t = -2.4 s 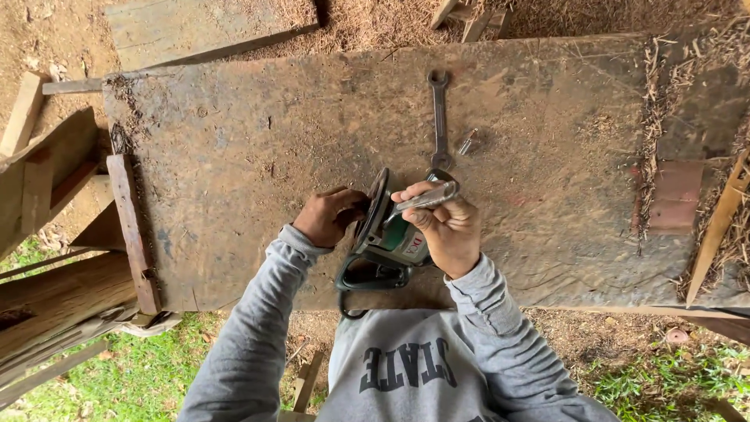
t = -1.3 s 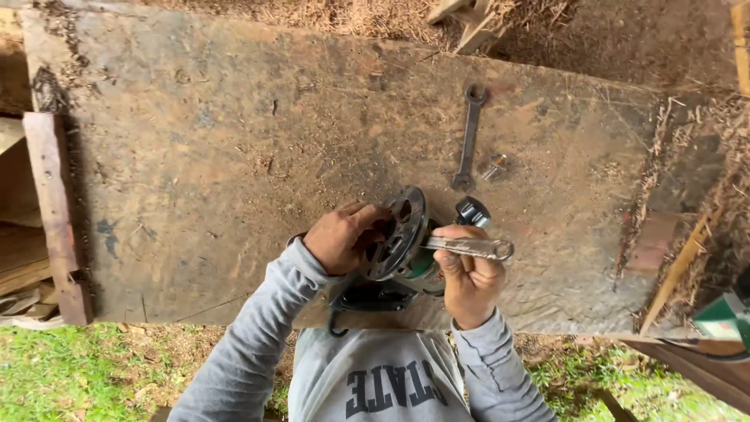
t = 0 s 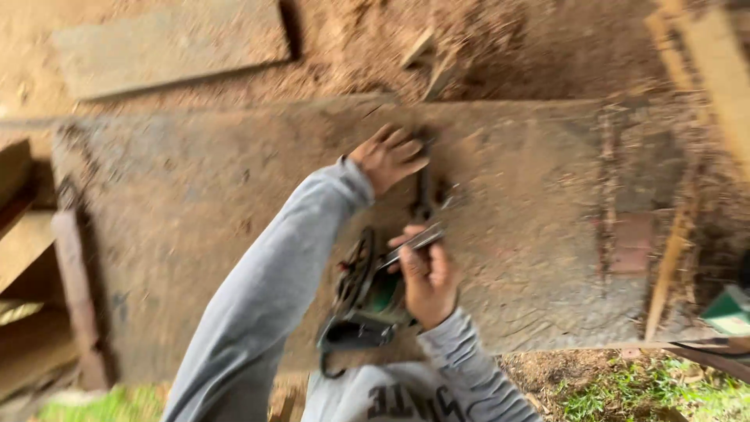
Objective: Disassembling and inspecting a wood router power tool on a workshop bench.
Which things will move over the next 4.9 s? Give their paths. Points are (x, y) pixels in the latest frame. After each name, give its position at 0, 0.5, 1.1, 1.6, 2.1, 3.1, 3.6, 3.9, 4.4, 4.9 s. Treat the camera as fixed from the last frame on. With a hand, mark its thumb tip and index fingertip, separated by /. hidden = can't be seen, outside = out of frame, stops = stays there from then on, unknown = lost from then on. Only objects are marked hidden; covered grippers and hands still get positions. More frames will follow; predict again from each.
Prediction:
silver adjustable wrench: (412, 244) (414, 238) (417, 242) (418, 244) (422, 246) (430, 245) (424, 242) stops
dark open-end wrench: (422, 178) (399, 179) (301, 305) (329, 302) (337, 305) (325, 294) (306, 311) (265, 318) (279, 305) (331, 299)
left hand: (399, 172)/(426, 158) (379, 167)/(388, 153) (278, 344)/(281, 325) (338, 345)/(332, 321) (384, 354)/(374, 334) (360, 409)/(357, 329) outside/(320, 372) (275, 370)/(251, 290) (294, 305)/(288, 292) (350, 318)/(341, 305)
right hand: (407, 250)/(409, 230) (407, 247)/(406, 227) (409, 248)/(412, 231) (412, 247)/(416, 231) (415, 250)/(419, 233) (426, 251)/(431, 232) (417, 247)/(423, 231) stops

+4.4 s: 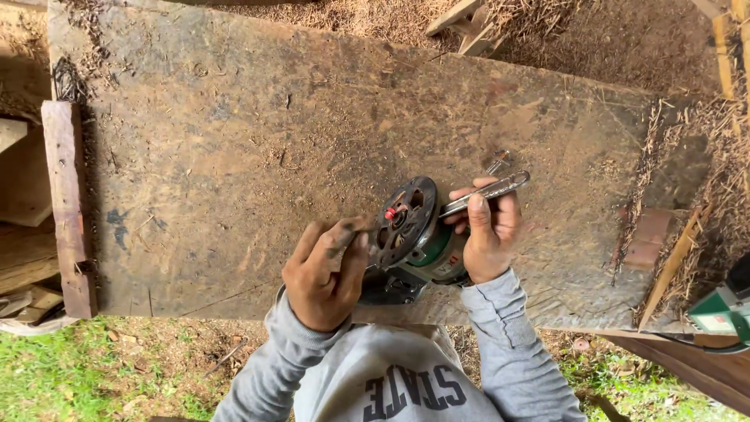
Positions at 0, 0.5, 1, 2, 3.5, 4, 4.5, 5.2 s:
green and silver wood router: (422, 239) (427, 237) (429, 220) (405, 254) (417, 263) hidden hidden (435, 250)
silver adjustable wrench: (483, 195) (485, 193) (487, 191) (476, 213) (481, 260) hidden hidden (479, 222)
dark open-end wrench: (357, 230) (396, 238) (404, 245) (421, 262) (430, 277) (419, 241) hidden hidden
left hand: (359, 237)/(358, 221) (406, 261)/(403, 245) (481, 298)/(471, 254) (489, 294)/(452, 307) (452, 284)/(443, 274) (454, 177)/(451, 181) (470, 118)/(459, 133) (446, 148)/(437, 145)
right hand: (480, 197)/(480, 183) (480, 196)/(481, 182) (495, 190)/(495, 168) (526, 160)/(494, 198) (542, 272)/(546, 262) unknown

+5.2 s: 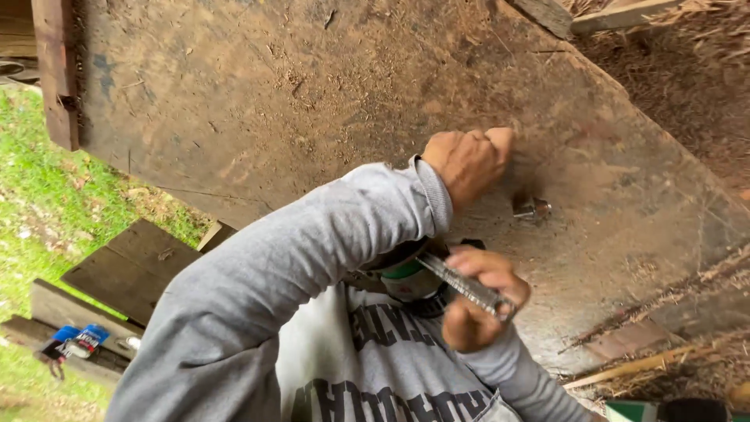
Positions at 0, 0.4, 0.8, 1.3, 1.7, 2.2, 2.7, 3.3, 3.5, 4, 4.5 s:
green and silver wood router: (410, 272) (403, 290) (366, 287) (374, 282) (367, 291) (348, 295) (362, 297) (372, 332) stops
silver adjustable wrench: (464, 285) (472, 290) (453, 303) (461, 290) (418, 330) (429, 323) (444, 312) (448, 348) stops
dark open-end wrench: hidden hidden (321, 263) (333, 266) (296, 235) (254, 200) (257, 207) stops
silver and orange router bit: (531, 210) (531, 210) (531, 210) (531, 210) (531, 210) (531, 210) (531, 210) (531, 210) (523, 205) (507, 290) (453, 392)
left hand: (494, 156)/(485, 148) (388, 288)/(405, 258) (270, 312)/(259, 313) (293, 314)/(286, 314) (326, 329)/(321, 317) (209, 184)/(187, 174) (334, 189)/(356, 176) (274, 242)/(268, 222) (274, 299)/(269, 286) outside outside
right hand: (457, 322)/(490, 287) (435, 268)/(451, 253) (422, 276)/(439, 262) (435, 263)/(460, 249) (389, 281)/(409, 275) (395, 280)/(425, 273) (407, 271)/(431, 270) (500, 266)/(539, 261) (514, 233)/(554, 218) (504, 340)/(524, 324) outside

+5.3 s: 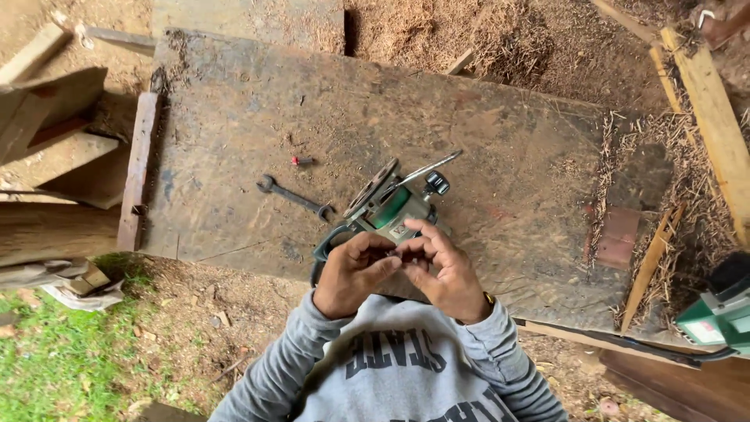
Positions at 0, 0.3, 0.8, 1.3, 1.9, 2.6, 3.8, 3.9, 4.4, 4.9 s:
green and silver wood router: (389, 211) (389, 211) (389, 211) (389, 211) (392, 197) (390, 194) (391, 192) (391, 193) (398, 203) (402, 203)
silver adjustable wrench: (427, 169) (427, 169) (427, 169) (427, 169) (427, 169) (427, 169) (432, 148) (434, 151) (444, 157) (450, 157)
silver and orange router bit: (396, 252) (387, 245) (385, 230) (356, 207) (377, 182) (384, 177) (349, 168) stops
left hand: (395, 262)/(393, 249) (367, 236)/(372, 233) (358, 228)/(365, 226) (350, 210)/(353, 202) (368, 180)/(368, 182) (373, 176)/(369, 175) (372, 184)/(374, 169) (379, 188)/(380, 177) (383, 191)/(386, 182) (385, 191)/(388, 175)
right hand: (407, 270)/(407, 223) (391, 254)/(395, 235) (394, 239)/(397, 228) (397, 230)/(404, 214) (393, 203)/(420, 183) (391, 200)/(422, 181) (391, 198)/(419, 178) (397, 196)/(423, 178) (423, 179)/(432, 171) (433, 170)/(434, 172)

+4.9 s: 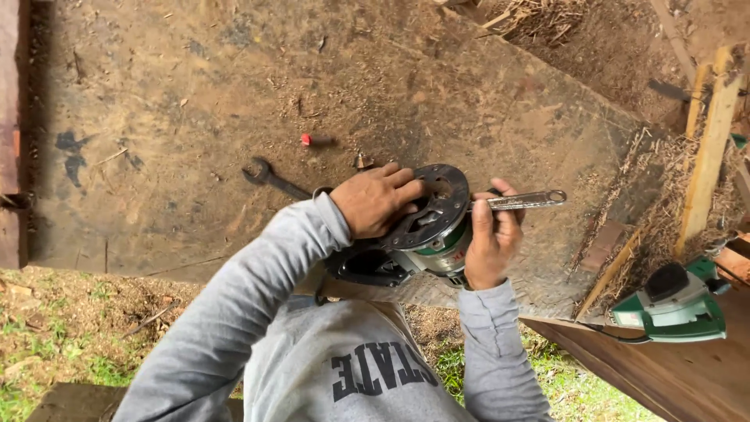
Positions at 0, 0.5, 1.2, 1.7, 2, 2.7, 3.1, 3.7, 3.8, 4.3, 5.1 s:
silver adjustable wrench: (519, 202) (520, 196) (515, 201) (507, 194) (512, 194) (510, 195) (504, 200) (506, 198) (506, 199) (490, 201) (501, 204)
dark open-end wrench: (292, 190) (292, 190) (300, 199) (289, 207) (305, 209) (388, 219) (389, 220) (390, 223) (393, 225) (416, 223) (327, 226)
left hand: (414, 211)/(422, 192) (411, 208)/(420, 188) (279, 205)/(289, 182) (288, 221)/(298, 200) (298, 211)/(293, 201) (367, 253)/(384, 215) (412, 254)/(433, 222) (349, 299)/(382, 250) (355, 304)/(387, 255) (414, 281)/(440, 241) (340, 189)/(318, 181)
right hand: (485, 203)/(479, 199) (481, 199)/(475, 198) (475, 200)/(471, 201) (468, 193)/(468, 195) (474, 193)/(471, 193) (468, 196)/(471, 192) (462, 198)/(468, 195) (462, 198)/(465, 196) (463, 198)/(466, 196) (453, 200)/(458, 196) (453, 204)/(458, 202)

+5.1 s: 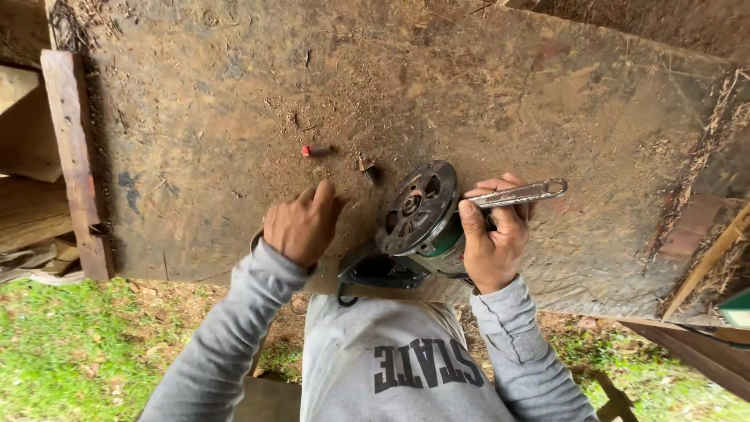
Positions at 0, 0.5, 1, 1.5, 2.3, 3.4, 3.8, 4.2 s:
dark open-end wrench: (332, 237) (291, 241) stops
left hand: (347, 197)/(325, 192) (400, 211)/(411, 194) (402, 209)/(409, 192) (398, 210)/(406, 193) (398, 208)/(399, 199) (350, 172)/(356, 152) (356, 173)/(377, 152) (359, 179)/(366, 155)

